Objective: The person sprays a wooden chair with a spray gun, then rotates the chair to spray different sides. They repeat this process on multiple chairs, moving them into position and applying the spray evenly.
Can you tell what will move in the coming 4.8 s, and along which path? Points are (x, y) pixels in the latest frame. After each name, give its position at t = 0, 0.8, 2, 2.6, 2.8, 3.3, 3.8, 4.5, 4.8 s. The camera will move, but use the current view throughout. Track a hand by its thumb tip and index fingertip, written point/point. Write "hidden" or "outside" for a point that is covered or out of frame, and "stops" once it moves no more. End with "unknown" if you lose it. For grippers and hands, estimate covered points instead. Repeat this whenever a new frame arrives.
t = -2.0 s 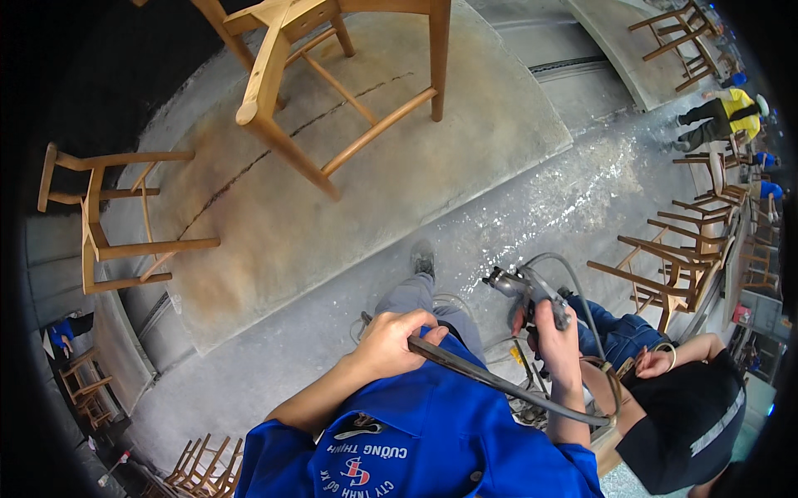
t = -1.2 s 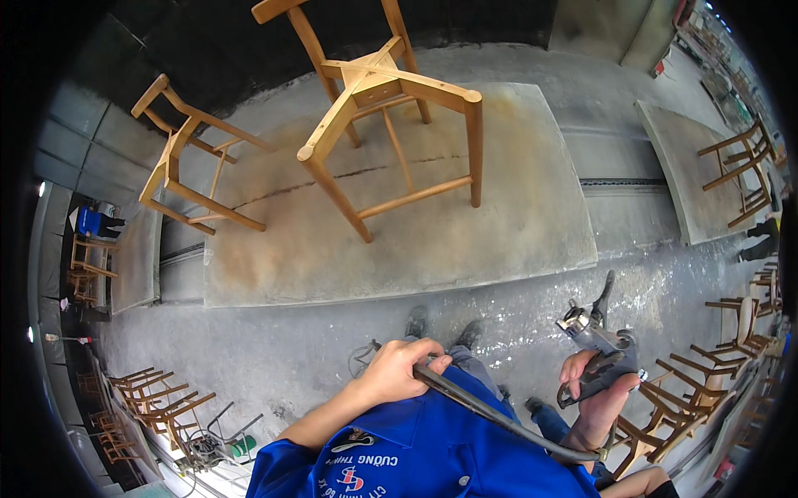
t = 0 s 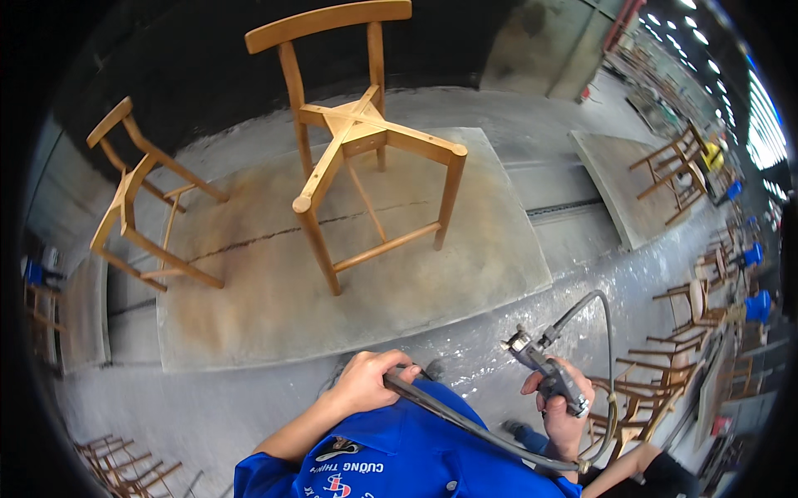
metal spray gun: (546, 370) (419, 408) (462, 357) (447, 292) (416, 287) (200, 251) (207, 266) (191, 227) (223, 192)
dark spray hose: (474, 430) (326, 451) (337, 442) (347, 424) (337, 419) (248, 451) (237, 418) (227, 427) (236, 407)
left hand: (420, 369)/(412, 366) (310, 355)/(308, 352) (300, 349)/(298, 349) (290, 345)/(287, 346) (275, 336)/(272, 336) (188, 340)/(194, 345) (177, 342)/(184, 348) (183, 323)/(190, 329) (185, 324)/(192, 331)
right hand: (555, 394)/(549, 349) (389, 418)/(430, 398) (445, 363)/(447, 364) (433, 302)/(434, 300) (392, 305)/(412, 272) (221, 285)/(186, 230) (220, 289)/(201, 248) (218, 266)/(176, 206) (242, 231)/(215, 172)

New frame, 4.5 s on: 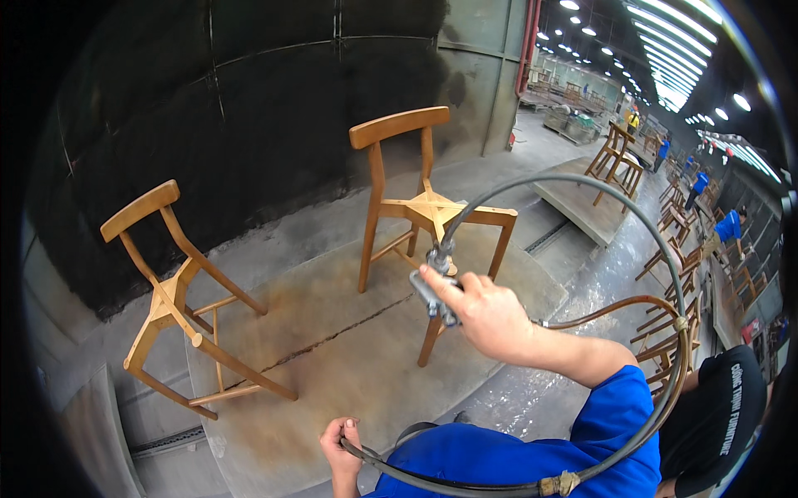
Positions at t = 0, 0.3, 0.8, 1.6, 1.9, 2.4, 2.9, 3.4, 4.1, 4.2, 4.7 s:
metal spray gun: (435, 286) (436, 261) (437, 250) (417, 327) (409, 370) (342, 474) (343, 490) outside outside outside outside
wooden chair frame: (168, 300) (168, 300) (168, 300) (168, 300) (168, 300) (167, 295) (148, 364) (196, 321) stops
dark spray hose: (449, 488) (447, 465) (446, 451) (440, 452) (393, 479) outside outside outside outside outside outside
left hand: (349, 419)/(355, 424) (349, 421)/(354, 427) (345, 421)/(350, 427) (355, 473)/(354, 472) (308, 491)/(297, 475) (133, 352)/(140, 355) (184, 448)/(178, 447) (302, 391)/(290, 374) outside outside outside
right hand: (465, 312)/(428, 268) (457, 288)/(431, 244) (443, 274)/(434, 231) (413, 333)/(411, 311) (411, 366)/(409, 378) (340, 475)/(343, 488) (341, 491)/outside outside outside outside outside

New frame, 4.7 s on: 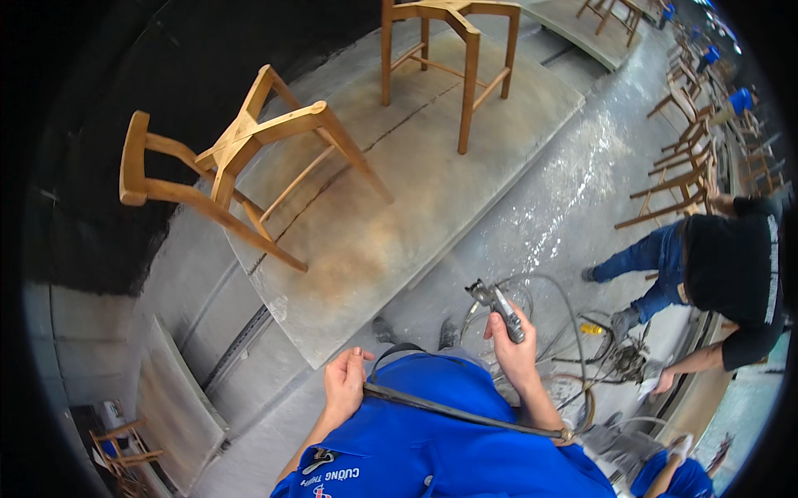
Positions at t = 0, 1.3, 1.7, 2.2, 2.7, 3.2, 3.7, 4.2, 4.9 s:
metal spray gun: (499, 308) (461, 292) (453, 289) (455, 297) (434, 318) (448, 337) (477, 339) (473, 307) (270, 136)
dark spray hose: (461, 415) (452, 407) (452, 409) (444, 423) (439, 431) (433, 438) (431, 423) (432, 418) (214, 297)
left hand: (356, 347)/(371, 359) (337, 356)/(352, 363) (332, 364)/(349, 370) (322, 379)/(341, 384) (325, 396)/(342, 401) (321, 399)/(338, 405) (329, 385)/(341, 389) (319, 372)/(334, 377) (179, 260)/(192, 259)
right hand: (488, 316)/(494, 299) (465, 318)/(460, 281) (454, 311)/(450, 277) (456, 318)/(447, 290) (432, 330)/(432, 332) (455, 350)/(444, 338) (501, 374)/(478, 334) (507, 342)/(476, 279) (241, 144)/(295, 132)

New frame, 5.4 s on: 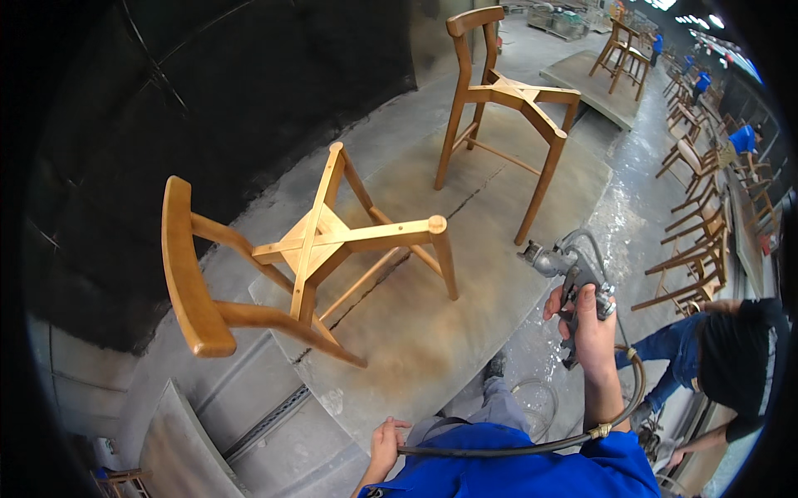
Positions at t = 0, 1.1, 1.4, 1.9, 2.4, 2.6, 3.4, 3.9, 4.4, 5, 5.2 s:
metal spray gun: (574, 274) (518, 234) (540, 282) (466, 355) (486, 365) (489, 358) (510, 439) outside outside outside outside
wooden chair frame: (314, 242) (314, 242) (314, 242) (314, 242) (314, 242) (314, 242) (314, 242) (314, 242) (329, 222) (327, 210) (330, 199)
dark spray hose: (499, 452) (539, 399) (538, 422) (474, 485) outside outside outside outside outside outside outside
left hand: (391, 419)/(410, 430) (435, 394)/(447, 404) (417, 406)/(434, 420) (365, 451)/(383, 463) (383, 461)/(398, 473) (385, 464)/(401, 475) (355, 464)/(371, 476) (211, 366)/(214, 346) (177, 228)/(202, 213) (281, 208)/(279, 179) (276, 322)/(284, 309)
right hand: (592, 279)/(562, 293) (519, 235)/(514, 242) (541, 283)/(535, 296) (471, 356)/(463, 369) (502, 368)/(479, 364) (505, 366)/(483, 359) (500, 455)/(509, 434) outside outside outside outside

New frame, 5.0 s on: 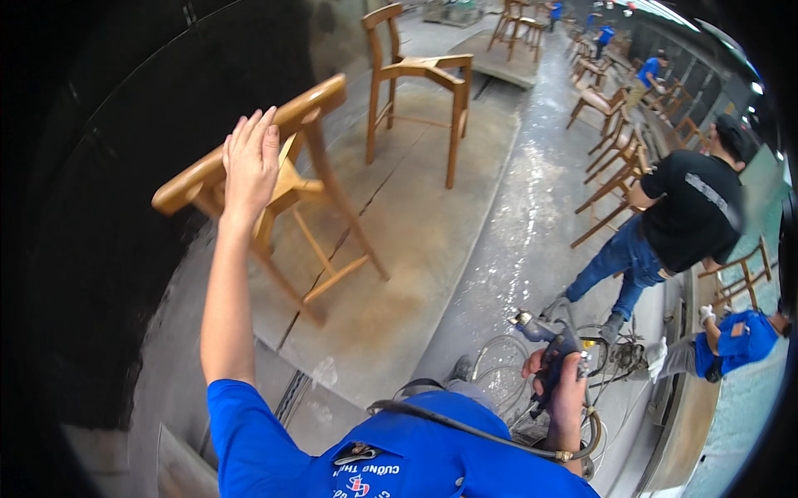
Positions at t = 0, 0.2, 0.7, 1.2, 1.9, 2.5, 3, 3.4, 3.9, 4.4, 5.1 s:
metal spray gun: (556, 345) (558, 342) (533, 299) (569, 201) (546, 178) (566, 129) (574, 104) (601, 141) (613, 149) (603, 90) (550, 121)
wooden chair frame: (277, 184) (278, 176) (278, 176) (278, 176) (278, 176) (278, 176) (278, 176) (278, 176) (293, 183) (242, 185) (242, 185)
dark spray hose: (468, 428) (472, 424) (492, 413) (570, 300) (577, 247) (576, 213) (575, 223) (535, 233) (508, 273) (496, 263) (494, 277)
left hand: (265, 132)/(260, 121) (257, 230)/(262, 223) (388, 374)/(402, 384) (478, 286)/(482, 298) (490, 255)/(497, 264) (514, 218)/(517, 227) (500, 225)/(503, 236) (287, 277)/(290, 279) (259, 223)/(259, 220) (227, 192)/(215, 210) (239, 204)/(220, 215)
right hand: (579, 352)/(540, 361) (586, 353)/(538, 360) (535, 298)/(530, 312) (585, 193)/(574, 221) (550, 172)/(551, 192) (589, 119)/(567, 134) (603, 99)/(580, 123) (625, 132)/(595, 153) (646, 150)/(605, 163) (663, 130)/(590, 86) (597, 151)/(545, 121)

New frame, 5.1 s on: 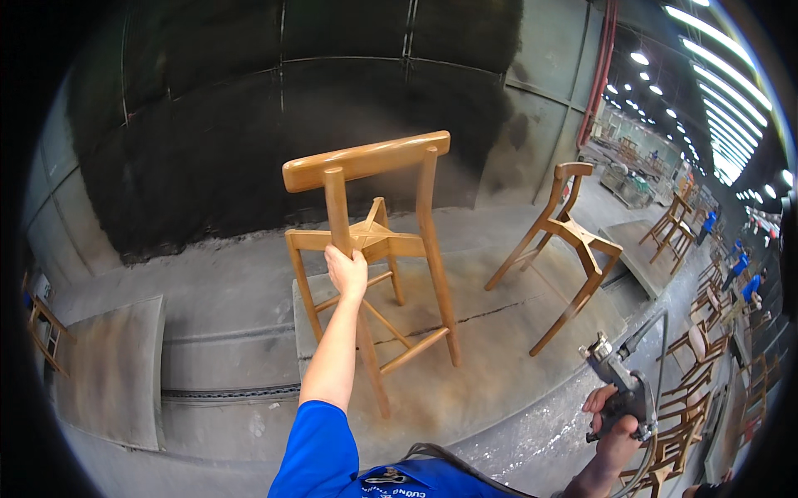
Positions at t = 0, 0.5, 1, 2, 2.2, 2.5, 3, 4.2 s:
metal spray gun: (620, 380) (603, 389) (557, 430) (586, 433) (580, 425) (532, 386) (576, 400) (725, 451)
wooden chair frame: (368, 238) (361, 232) (356, 230) (359, 228) (361, 229) (372, 235) (409, 283) (447, 262)
dark spray hose: (474, 471) (490, 474) (486, 488) (501, 486) (506, 481) (494, 460) (517, 480) outside
left hand: (354, 251)/(334, 245) (344, 244)/(320, 231) (336, 231)/(317, 220) (338, 225)/(317, 219) (344, 228)/(323, 220) (352, 244)/(335, 234) (408, 321)/(386, 306) (454, 314)/(446, 295)
right hand: (632, 431)/(620, 374) (613, 436)/(602, 384) (560, 439)/(556, 429) (601, 448)/(583, 442) (590, 439)/(579, 432) (530, 396)/(529, 389) (577, 406)/(570, 402) unknown

